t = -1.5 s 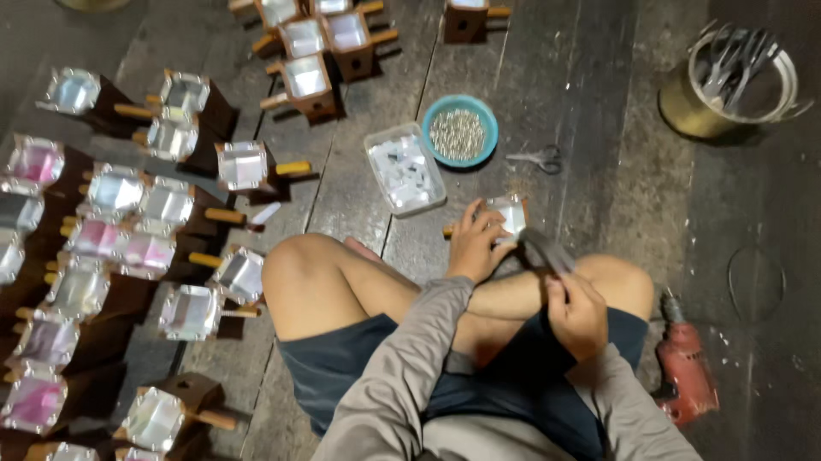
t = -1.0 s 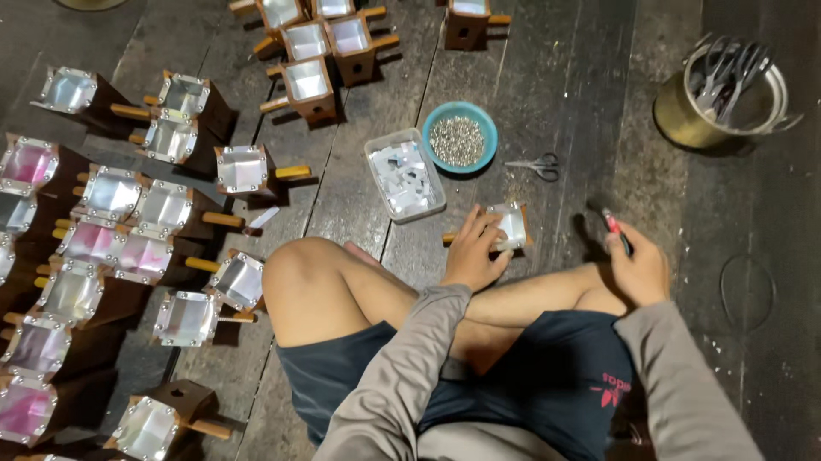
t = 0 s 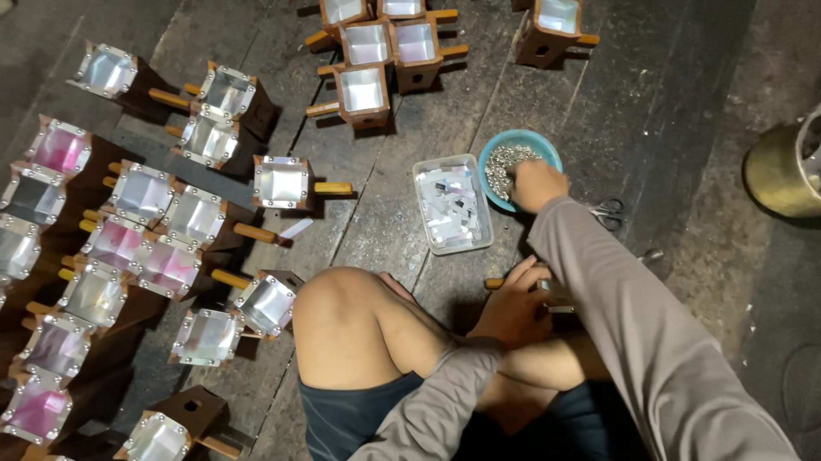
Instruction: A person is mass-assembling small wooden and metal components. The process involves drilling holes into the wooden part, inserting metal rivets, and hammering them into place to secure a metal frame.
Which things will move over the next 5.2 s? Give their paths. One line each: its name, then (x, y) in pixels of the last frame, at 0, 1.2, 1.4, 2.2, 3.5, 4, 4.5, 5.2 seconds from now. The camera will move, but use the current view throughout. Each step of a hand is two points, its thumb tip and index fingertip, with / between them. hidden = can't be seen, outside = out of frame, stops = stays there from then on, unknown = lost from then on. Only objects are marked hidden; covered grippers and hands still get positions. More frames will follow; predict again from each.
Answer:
claw hammer with red and black handle: (650, 257) (650, 257) (650, 257) (650, 257) (650, 257) (650, 257) (650, 257) (635, 276)
small metal rivet: hidden hidden (592, 300) (564, 315) (548, 309) (546, 309) (546, 308) hidden
right hand: (510, 188)/(516, 180) (595, 262)/(599, 249) (604, 306)/(612, 294) (567, 316)/(576, 310) (554, 314)/(554, 304) (552, 314)/(552, 305) (551, 309)/(553, 302) (648, 284)/(671, 279)

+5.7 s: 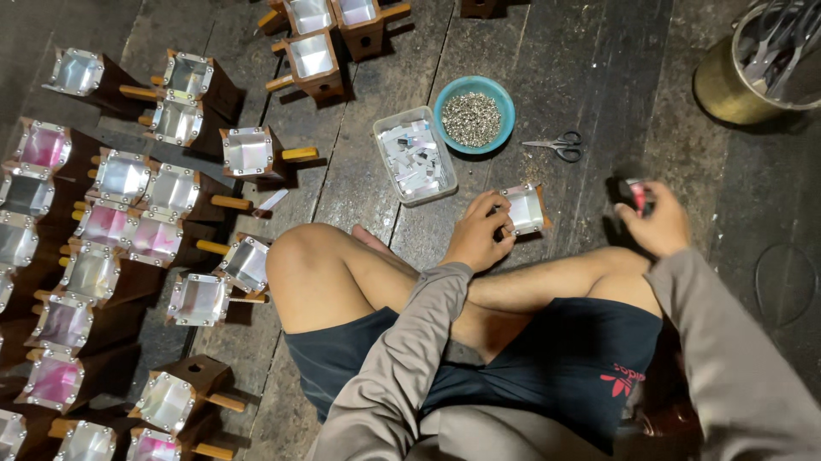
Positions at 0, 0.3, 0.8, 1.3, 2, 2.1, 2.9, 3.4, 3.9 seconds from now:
claw hammer with red and black handle: (639, 199) (603, 257) (546, 264) (573, 265) (547, 258) (567, 252) (598, 197) (596, 204) (594, 211)
left hand: (511, 238)/(507, 229) (512, 240)/(505, 230) (514, 240)/(509, 230) (513, 239)/(507, 230) (511, 238)/(506, 230) (514, 237)/(509, 225) (494, 216)/(494, 199) (501, 225)/(505, 192) (489, 227)/(482, 214)
right hand: (620, 208)/(637, 188) (592, 260)/(595, 280) (538, 269)/(541, 270) (558, 273)/(565, 272) (547, 264)/(547, 274) (559, 270)/(562, 279) (600, 213)/(599, 186) (521, 160)/(532, 137) (435, 149)/(425, 134)

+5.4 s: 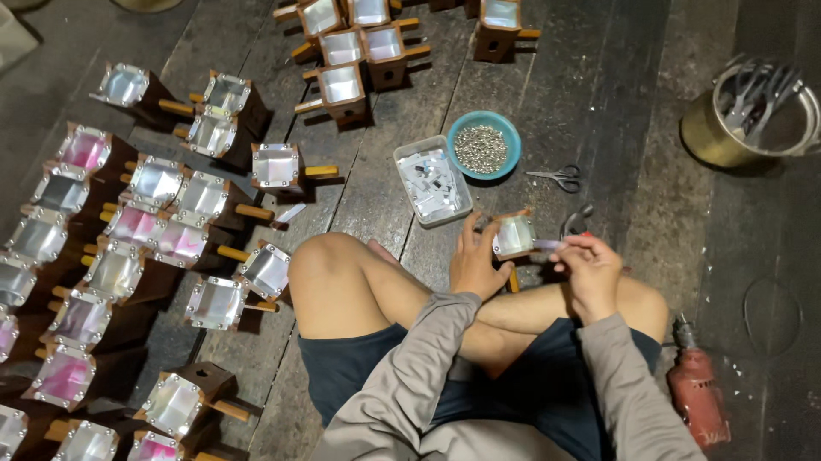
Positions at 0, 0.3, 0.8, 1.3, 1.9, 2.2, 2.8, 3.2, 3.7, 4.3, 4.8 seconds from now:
red electric drill: (698, 393) (698, 393) (698, 393) (698, 393) (698, 393) (698, 393) (690, 401) (715, 392) (709, 325) (627, 289) (625, 286)
small metal strip: (548, 245) (520, 255) (516, 253) (514, 249) (516, 251) (520, 249) (524, 248) (523, 247) stops
left hand: (509, 266)/(497, 226) (517, 268)/(514, 250) (516, 260)/(510, 252) (512, 256)/(511, 248) (516, 257)/(516, 248) stops
right hand: (560, 248)/(567, 239) (530, 256)/(534, 248) (526, 255)/(528, 249) (525, 258)/(522, 247) (525, 257)/(521, 244) (553, 263)/(556, 248) (701, 439)/(689, 429) (709, 410)/(705, 401) (699, 360)/(755, 321) (637, 326)/(669, 280) (634, 319)/(664, 268)

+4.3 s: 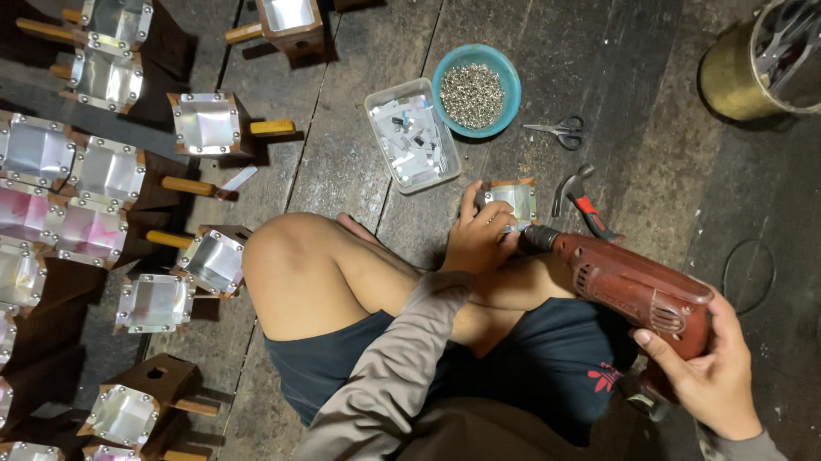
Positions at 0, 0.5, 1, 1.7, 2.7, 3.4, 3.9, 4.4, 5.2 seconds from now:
red electric drill: (635, 289) (635, 289) (617, 271) (611, 272) (620, 284) (610, 277) (607, 275) (584, 269) (748, 308)
left hand: (514, 232)/(510, 223) (513, 235)/(510, 226) (511, 232)/(505, 228) (512, 235)/(506, 229) (500, 232)/(503, 228) (497, 233)/(503, 227) (496, 232)/(502, 228) (497, 230)/(499, 229) (511, 236)/(503, 230)
right hand: (644, 337)/(686, 287) (645, 334)/(684, 276) (643, 320)/(664, 243) (638, 316)/(648, 238) (643, 327)/(677, 263) (632, 321)/(663, 259) (631, 318)/(655, 253) (618, 318)/(623, 239) (749, 351)/(820, 302)

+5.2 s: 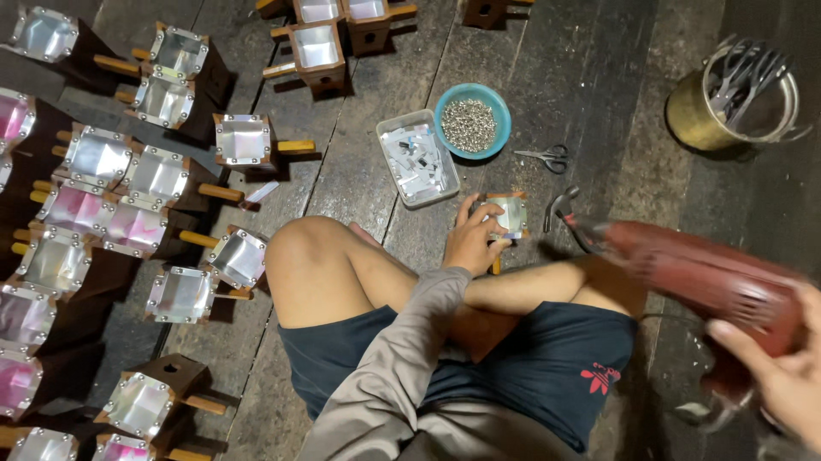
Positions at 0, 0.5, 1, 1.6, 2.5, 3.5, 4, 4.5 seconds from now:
red electric drill: (712, 284) (676, 386) (661, 382) stops
small metal rivet: hidden hidden hidden hidden (495, 108) (509, 132) (526, 238) (518, 237)
right hand: (719, 325)/(773, 278) (678, 405)/(650, 391) (680, 389)/(712, 416) (473, 134)/(472, 126) (501, 113)/(496, 103) (509, 135)/(511, 128) (533, 239)/(534, 228) (523, 238)/(523, 230)

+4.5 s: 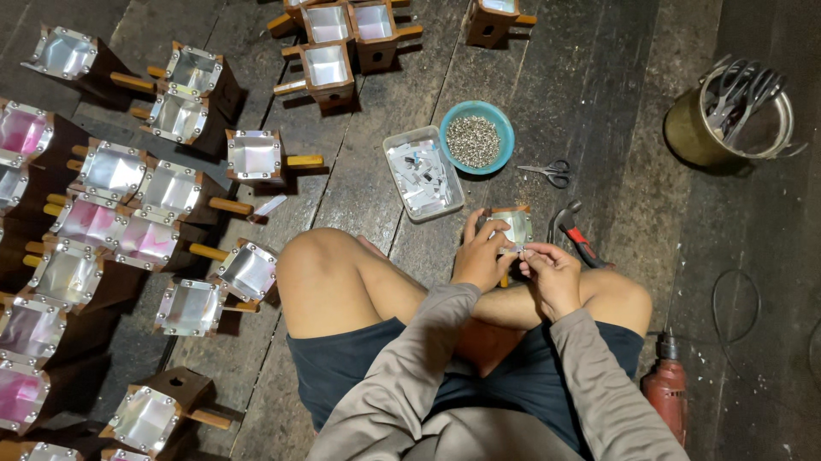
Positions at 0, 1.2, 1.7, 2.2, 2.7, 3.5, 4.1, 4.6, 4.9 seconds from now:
claw hammer with red and black handle: (577, 238) (574, 236) (603, 221) (541, 272) (538, 273) (567, 231) hidden hidden hidden
right hand: (526, 253)/(526, 245) (563, 242)/(584, 227) (596, 223)/(603, 214) (537, 284)/(546, 297) (536, 280)/(547, 297) (570, 242)/(572, 225) (486, 145)/(488, 135) (474, 155)/(471, 152) (486, 135)/(484, 129)

